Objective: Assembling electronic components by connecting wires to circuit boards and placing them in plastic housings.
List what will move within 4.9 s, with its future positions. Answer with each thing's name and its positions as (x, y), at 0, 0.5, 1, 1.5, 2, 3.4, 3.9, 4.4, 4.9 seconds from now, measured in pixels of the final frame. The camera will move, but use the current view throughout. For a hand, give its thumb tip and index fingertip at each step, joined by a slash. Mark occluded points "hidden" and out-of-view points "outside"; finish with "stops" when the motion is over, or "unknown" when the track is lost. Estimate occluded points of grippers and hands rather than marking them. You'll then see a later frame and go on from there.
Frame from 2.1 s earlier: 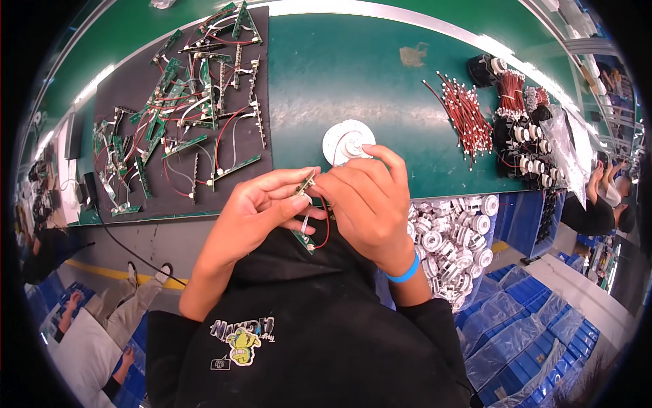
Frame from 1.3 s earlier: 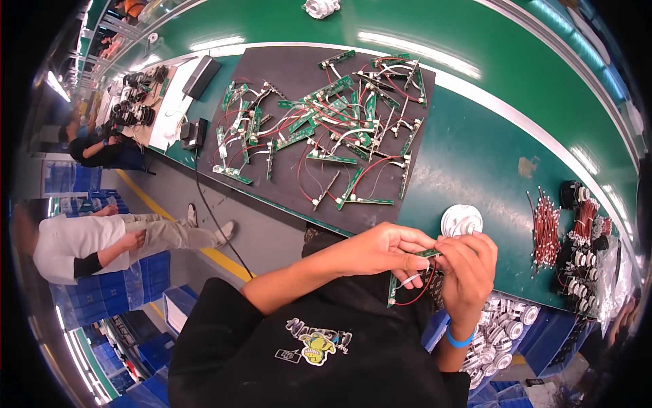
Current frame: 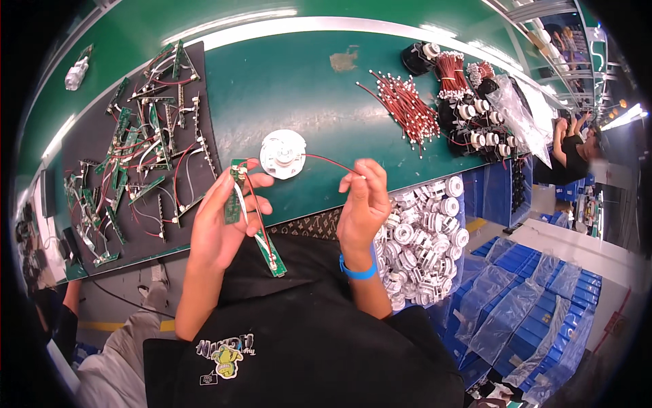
white round plastic housing: (283, 153) (283, 153) (283, 153) (283, 153) (282, 59) outside stops
wired pair of green circuit boards: (251, 214) (277, 218) (271, 228) (276, 232) hidden (156, 20) stops
white round plastic housing: hidden hidden hidden hidden hidden hidden hidden (415, 235) (378, 184)
wired pair of green circuit boards: hidden hidden hidden hidden hidden hidden hidden (82, 151) (180, 182)
left hand: (224, 176)/(253, 160) (248, 184)/(267, 158) (254, 195)/(271, 166) (260, 190)/(277, 164) (301, 96)/(306, 62) (87, 131)/(95, 99) (52, 88)/(57, 76) (40, 127)/(62, 120) (130, 143)/(162, 134)
right hand: (360, 177)/(361, 164) (274, 195)/(274, 186) (275, 199)/(277, 194) (279, 190)/(279, 187) (345, 179)/(338, 187) (388, 248)/(391, 247) (397, 227)/(404, 218) (413, 239)/(431, 230) (390, 210)/(406, 151)

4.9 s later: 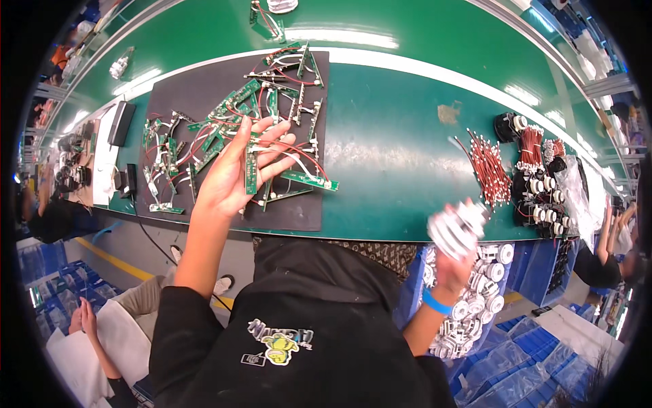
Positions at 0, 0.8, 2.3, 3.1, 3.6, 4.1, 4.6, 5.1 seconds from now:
white round plastic housing: (455, 230) (401, 198) stops
wired pair of green circuit boards: (280, 171) (292, 185) (348, 206) (330, 217) (320, 218) (311, 207) (320, 212) (328, 226)
left hand: (244, 118)/(274, 122) (264, 157)/(279, 140) (348, 161)/(371, 160) (348, 170)/(364, 161) (351, 167)/(365, 160) (332, 156)/(351, 147) (336, 170)/(354, 157) (349, 189)/(365, 173)
right hand: (454, 255)/(478, 208) (508, 199)/(506, 190) (368, 179)/(372, 171) (366, 187)/(372, 183) (365, 186)/(372, 182) (392, 244)/(412, 223) (445, 222)/(451, 200) (374, 200)/(377, 195)

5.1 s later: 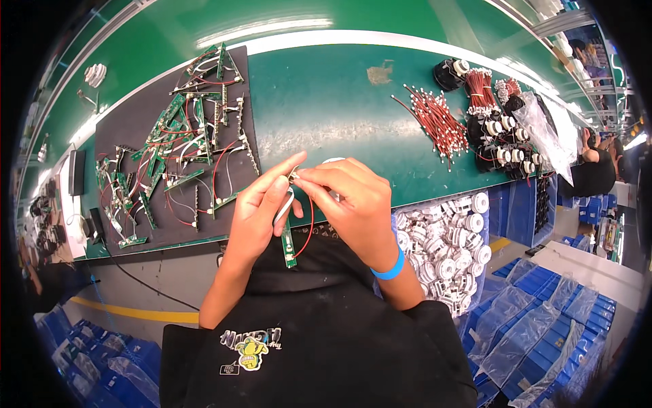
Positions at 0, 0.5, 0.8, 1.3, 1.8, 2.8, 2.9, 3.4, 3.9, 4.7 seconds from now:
white round plastic housing: (334, 162) (356, 157) (365, 156) (376, 153) outside stops
wired pair of green circuit boards: (288, 217) (274, 224) (248, 220) (247, 101) (261, 10) stops
blue bin of white housings: (440, 251) (440, 251) (440, 251) (440, 251) (440, 251) (440, 251) (440, 251) (440, 251) (199, 311) (199, 303)
left hand: (282, 177)/(298, 156) (287, 186)/(298, 167) (277, 182)/(288, 169) (375, 164)/(390, 119) outside (163, 251)/(158, 248) (157, 263)/(148, 261) (160, 288)/(168, 290) (243, 302)/(230, 300) (231, 241)/(228, 247)
right hand: (309, 182)/(311, 177) (307, 186)/(311, 166) (297, 188)/(299, 169) (402, 168)/(397, 153) (392, 171)/(386, 162) (385, 145)/(370, 151) (384, 143)/(371, 142) (377, 145)/(368, 144) (375, 147)/(367, 144) (372, 145)/(363, 144)

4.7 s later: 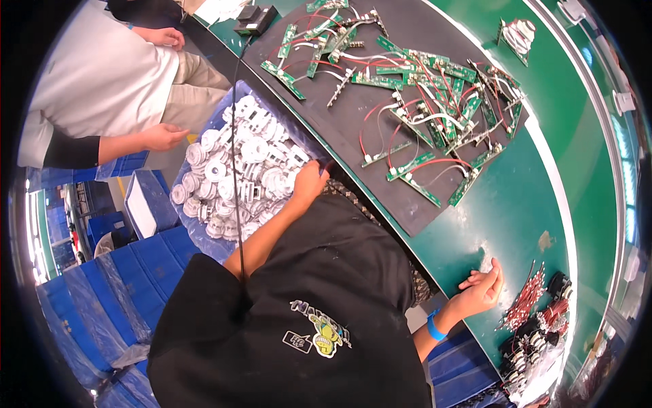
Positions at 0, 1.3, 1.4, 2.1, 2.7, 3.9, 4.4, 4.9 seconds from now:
white round plastic housing: hidden (160, 160) (218, 164) (437, 160) (463, 173) (495, 229) stops
wired pair of green circuit boards: hidden (442, 220) (444, 222) (471, 239) (466, 213) (454, 289) (434, 208) (436, 189)
blue bin of white housings: (242, 171) (299, 173) stops
left hand: (325, 169)/(316, 168) (144, 123)/(191, 121) (169, 129)/(254, 130) (425, 170)/(433, 137) (459, 192)/(477, 149) (445, 242)/(470, 203) (415, 193)/(418, 194) (443, 224)/(457, 178)
right hand: (496, 267)/(492, 258) (434, 253)/(441, 247) (436, 252)/(445, 246) (485, 242)/(495, 244) (495, 218)/(498, 223) (467, 295)/(476, 287) (496, 278)/(500, 279) (536, 260)/(537, 262)

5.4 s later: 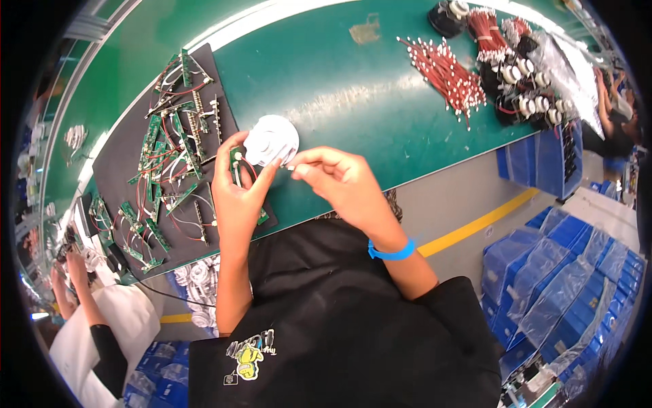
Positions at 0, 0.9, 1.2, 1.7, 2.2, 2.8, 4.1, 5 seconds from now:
white round plastic housing: (272, 142) (274, 151) (273, 147) (291, 140) stops
wired pair of green circuit boards: (247, 186) (249, 182) (251, 180) (234, 287) (212, 281) (181, 304) (227, 177) (280, 218)
left hand: (274, 163)/(245, 134) (281, 169)/(255, 151) (282, 165)/(253, 148) (249, 267)/(242, 272) (212, 260)/(213, 270) (172, 276)/(173, 278) (263, 205)/(263, 174) (249, 202)/(257, 166)
right hand: (300, 168)/(295, 164) (291, 160)/(289, 164) (294, 154)/(294, 158) (345, 144)/(338, 144) (353, 136)/(347, 136) (355, 134)/(349, 132) (341, 130)/(337, 115) (290, 183)/(285, 178)

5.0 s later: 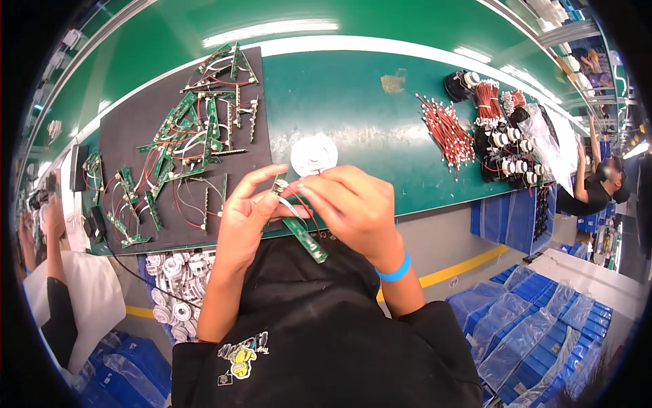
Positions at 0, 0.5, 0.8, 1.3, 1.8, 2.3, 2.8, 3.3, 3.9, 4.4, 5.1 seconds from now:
white round plastic housing: (314, 155) (314, 155) (314, 155) (314, 155) (314, 155) (314, 155) (314, 155) (314, 155) (314, 155) (308, 160) outside
wired pair of green circuit boards: (296, 217) (303, 214) (296, 228) (276, 218) (284, 211) (293, 214) (294, 219) (299, 221) (287, 223) (303, 207) (298, 17)
left hand: (274, 195)/(282, 168) (283, 203)/(293, 178) (284, 211)/(299, 191) (257, 186)/(271, 165) (264, 187)/(280, 163) (275, 195)/(288, 168) (284, 204)/(290, 171) (291, 204)/(294, 173) (275, 204)/(279, 177) (277, 202)/(276, 169) (256, 232)/(251, 233)
right hand: (313, 188)/(313, 182) (310, 198)/(306, 184) (305, 205)/(301, 183) (329, 213)/(351, 178) (328, 195)/(331, 185) (306, 199)/(307, 188) (310, 195)/(310, 188) (309, 197)/(312, 191) (302, 207)/(300, 195) (324, 171)/(318, 168) (330, 19)/outside

